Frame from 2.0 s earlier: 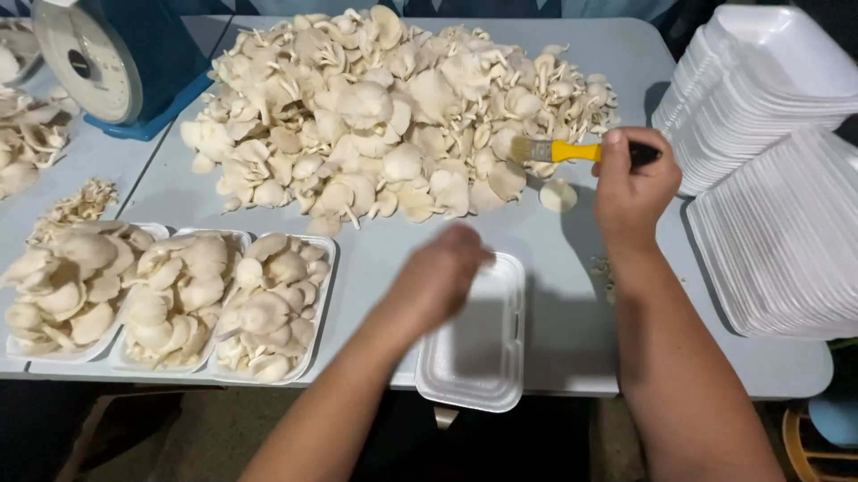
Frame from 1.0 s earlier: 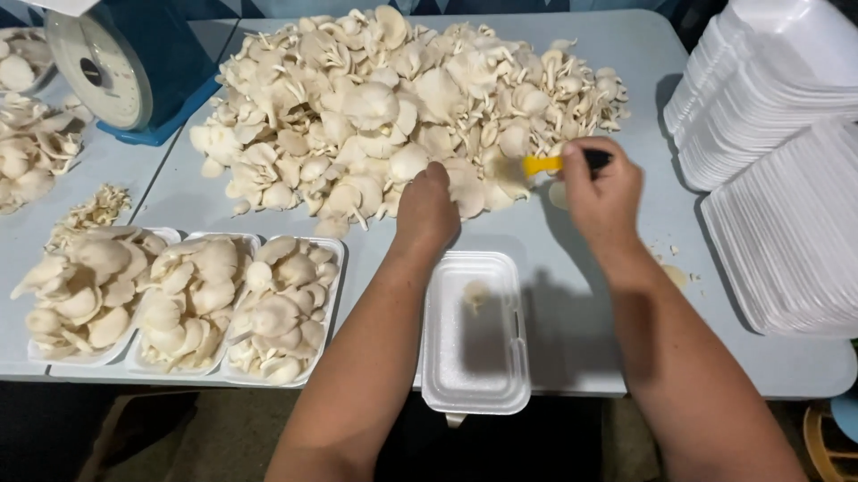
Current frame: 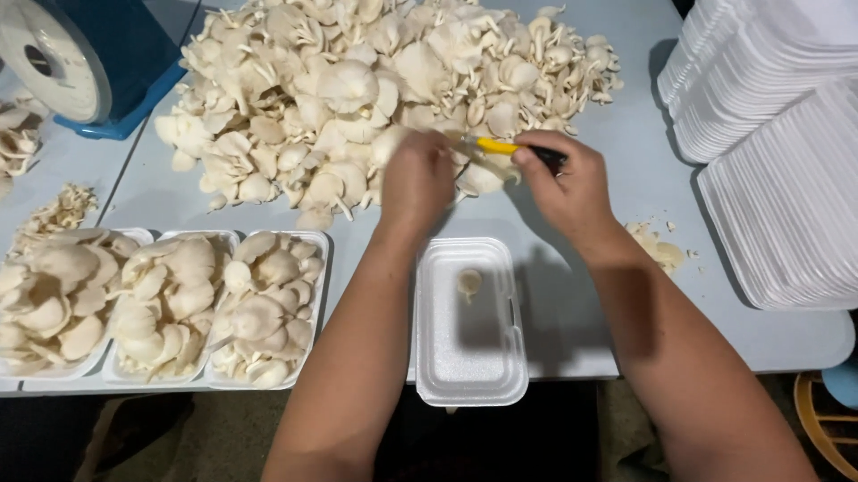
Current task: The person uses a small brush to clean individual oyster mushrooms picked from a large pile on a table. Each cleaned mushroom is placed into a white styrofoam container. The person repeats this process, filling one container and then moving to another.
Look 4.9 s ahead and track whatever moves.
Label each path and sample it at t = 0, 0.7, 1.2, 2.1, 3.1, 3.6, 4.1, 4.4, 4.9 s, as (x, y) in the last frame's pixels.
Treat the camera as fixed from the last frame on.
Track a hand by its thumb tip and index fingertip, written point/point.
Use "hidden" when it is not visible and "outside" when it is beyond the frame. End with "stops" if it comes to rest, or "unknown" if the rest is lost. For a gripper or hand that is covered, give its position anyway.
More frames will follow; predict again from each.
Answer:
yellow-handled brush: (503, 147) (560, 131) (568, 125) (586, 124) (582, 130) (574, 134) (566, 138) (562, 127) (575, 122)
small long-stemmed oyster mushroom: (453, 141) (447, 146) (450, 147) (478, 159) (497, 268) (499, 286) stops
small white oyster mushroom: hidden hidden hidden hidden hidden hidden hidden (447, 143) (462, 153)
left hand: (446, 154)/(448, 146) (431, 148)/(437, 139) (447, 149)/(443, 156) (457, 167)/(461, 140) (460, 255)/(512, 267) (418, 169)/(426, 178) (407, 163)/(413, 151) (433, 158)/(444, 144) (453, 165)/(458, 123)
right hand: (519, 150)/(517, 142) (610, 98)/(597, 112) (623, 97)/(604, 109) (636, 96)/(624, 103) (630, 95)/(624, 109) (618, 99)/(611, 112) (605, 103)/(599, 114) (623, 93)/(597, 109) (641, 91)/(616, 106)

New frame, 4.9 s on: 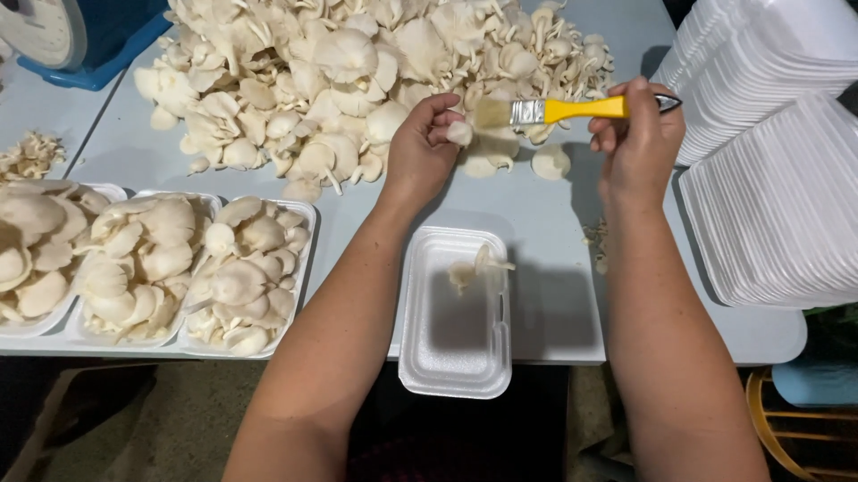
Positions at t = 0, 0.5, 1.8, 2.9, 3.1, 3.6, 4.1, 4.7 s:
white styrofoam container: (456, 312) (456, 312) (456, 312) (447, 323) (448, 322) (448, 323) (449, 320) (464, 292)
small white oyster mushroom: (459, 133) (452, 130) (472, 230) (463, 246) (448, 231) (461, 247) (445, 256) (445, 256)
left hand: (449, 144)/(457, 101) (444, 141)/(456, 100) (500, 255)/(498, 242) (454, 248)/(473, 259) (439, 236)/(461, 246) (491, 279)/(495, 262) (471, 250)/(493, 244) (438, 170)/(466, 165)

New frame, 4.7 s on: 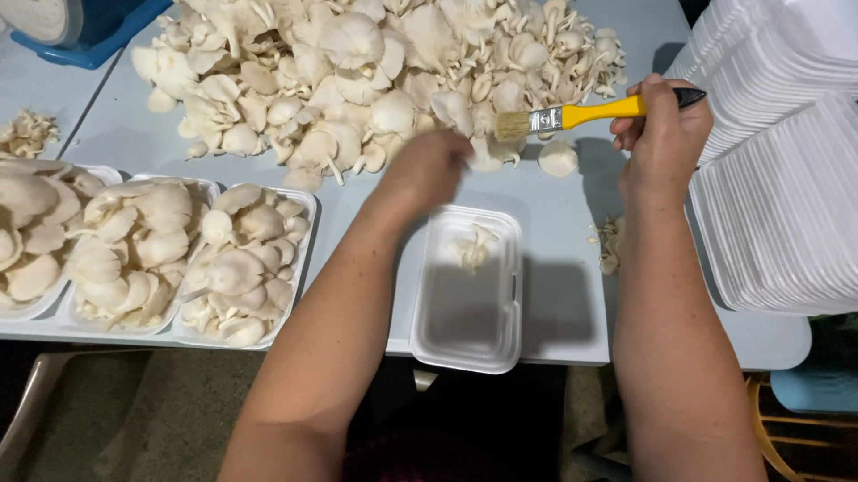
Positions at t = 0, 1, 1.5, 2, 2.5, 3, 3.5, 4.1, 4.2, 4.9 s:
yellow-handled brush: (594, 112) (585, 115) (573, 104) (559, 117) (554, 112) (548, 117) (593, 94) (582, 101) (584, 102) (570, 109)
broad flat oyster mushroom: (452, 110) (453, 115) (468, 125) (449, 111) (450, 133) (453, 129) (484, 191) (463, 227) stops
left hand: (444, 163)/(472, 159) (425, 151)/(435, 147) (452, 106)/(459, 107) (428, 101)/(434, 97) (453, 122)/(452, 106) (439, 82)/(460, 99) (494, 201)/(506, 181) (470, 213)/(491, 183) (434, 138)/(459, 115) (424, 110)/(394, 122)
right hand: (654, 81)/(632, 93) (643, 83)/(621, 99) (635, 74)/(614, 88) (612, 85)/(599, 94) (614, 82)/(590, 96) (607, 89)/(587, 98) (659, 68)/(636, 83) (641, 74)/(624, 89) (645, 74)/(626, 91) (631, 77)/(607, 92)

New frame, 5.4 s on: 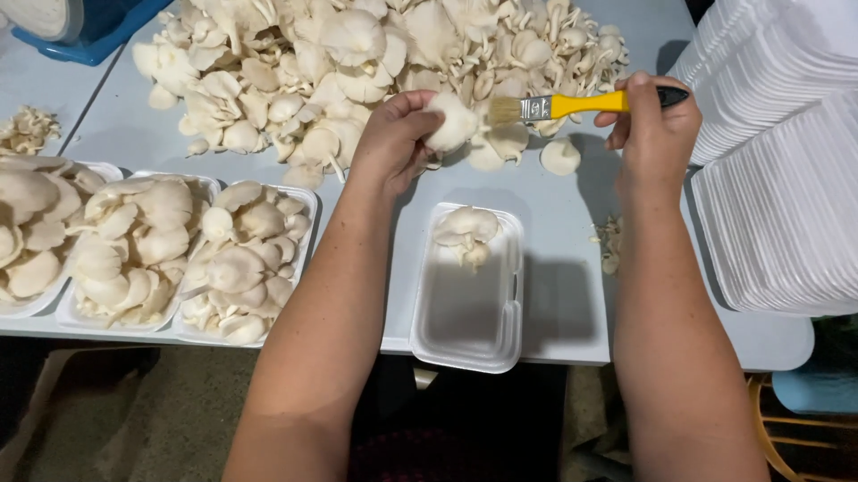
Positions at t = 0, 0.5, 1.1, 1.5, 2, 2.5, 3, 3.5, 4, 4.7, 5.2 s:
yellow-handled brush: (583, 103) (575, 100) (591, 99) (567, 123) (591, 110) (591, 109) (563, 105) (558, 120) (570, 109) (580, 112) (567, 117)
rounded white oyster mushroom: (450, 122) (468, 122) (452, 129) (447, 119) (500, 247) (481, 256) stops
thin cream oyster mushroom: hidden hidden hidden hidden (409, 155) (438, 140) (465, 126) (452, 123) (457, 118) (453, 238) (463, 262)
left hand: (440, 114)/(442, 103) (442, 135)/(448, 125) (444, 123)/(453, 109) (440, 109)/(443, 95) (482, 249)/(516, 258) (406, 160)/(429, 157) (457, 132)/(462, 119) (454, 106)/(435, 118) (442, 100)/(430, 118) (457, 248)/(460, 231) (451, 292)/(453, 300)
right hand: (638, 77)/(625, 88) (642, 72)/(611, 88) (665, 72)/(633, 86) (619, 88)/(603, 98) (647, 81)/(632, 89) (649, 79)/(628, 91) (625, 78)/(601, 89) (611, 82)/(589, 102) (619, 81)/(605, 91) (614, 87)/(603, 100) (592, 98)/(588, 104)

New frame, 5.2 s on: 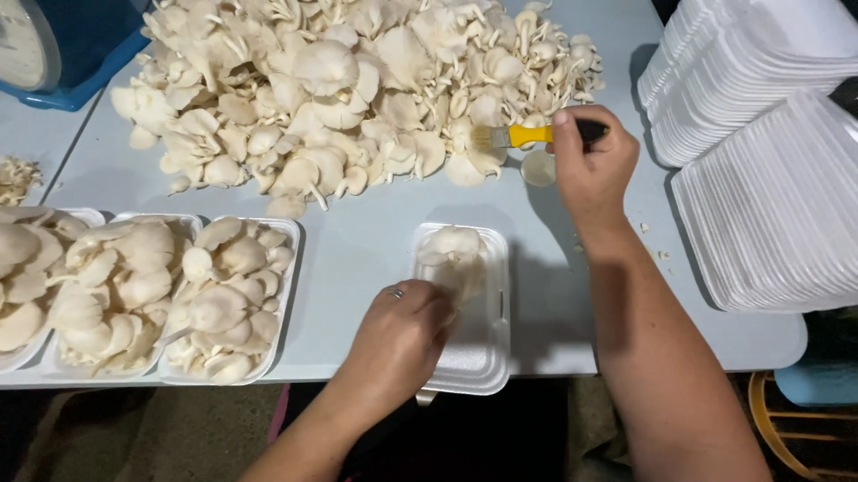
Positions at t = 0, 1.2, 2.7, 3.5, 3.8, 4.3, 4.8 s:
yellow-handled brush: (536, 134) (548, 117) (533, 133) (569, 116) (563, 127) (561, 128) (582, 119)
fan-shaped oyster mushroom: hidden (408, 124) (436, 122) (426, 128) (505, 277) (481, 331) (481, 331)
left hand: (436, 315)/(438, 323) (401, 120)/(394, 123) (425, 148)/(426, 106) (427, 133)/(429, 117) (494, 291)/(507, 294) (468, 305)/(463, 313) (462, 268)/(443, 290)
right hand: (559, 114)/(556, 119) (613, 98)/(588, 106) (591, 98)/(568, 114) (631, 87)/(608, 101) (615, 96)/(603, 113) (608, 97)/(596, 112) (631, 94)/(622, 106)

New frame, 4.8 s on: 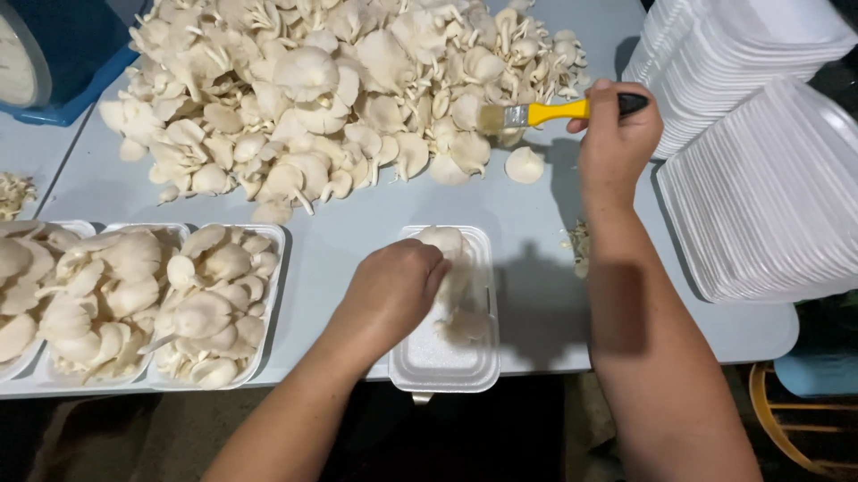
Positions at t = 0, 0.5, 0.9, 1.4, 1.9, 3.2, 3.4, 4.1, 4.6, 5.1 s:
yellow-handled brush: (556, 111) (562, 105) (530, 114) (475, 120) (526, 126) (555, 123) (571, 113) (598, 105) (582, 107) (551, 113)
little cream oyster mushroom: hidden hidden hidden (413, 120) (406, 112) hidden hidden (464, 287) stops
left hand: (441, 264)/(423, 286) (415, 56)/(413, 52) (413, 51)/(415, 56) (410, 125)/(413, 111) (412, 119)/(407, 125) (485, 305)/(454, 320) (463, 259)/(461, 275) (469, 121)/(474, 129) (424, 102)/(446, 93) (444, 120)/(440, 108)
right hand: (603, 84)/(594, 96) (593, 86)/(584, 96) (548, 108)/(538, 112) (519, 100)/(507, 105) (580, 104)/(562, 113) (607, 101)/(592, 112) (629, 97)/(611, 102) (660, 88)/(636, 98) (642, 89)/(622, 99) (606, 89)/(589, 101)

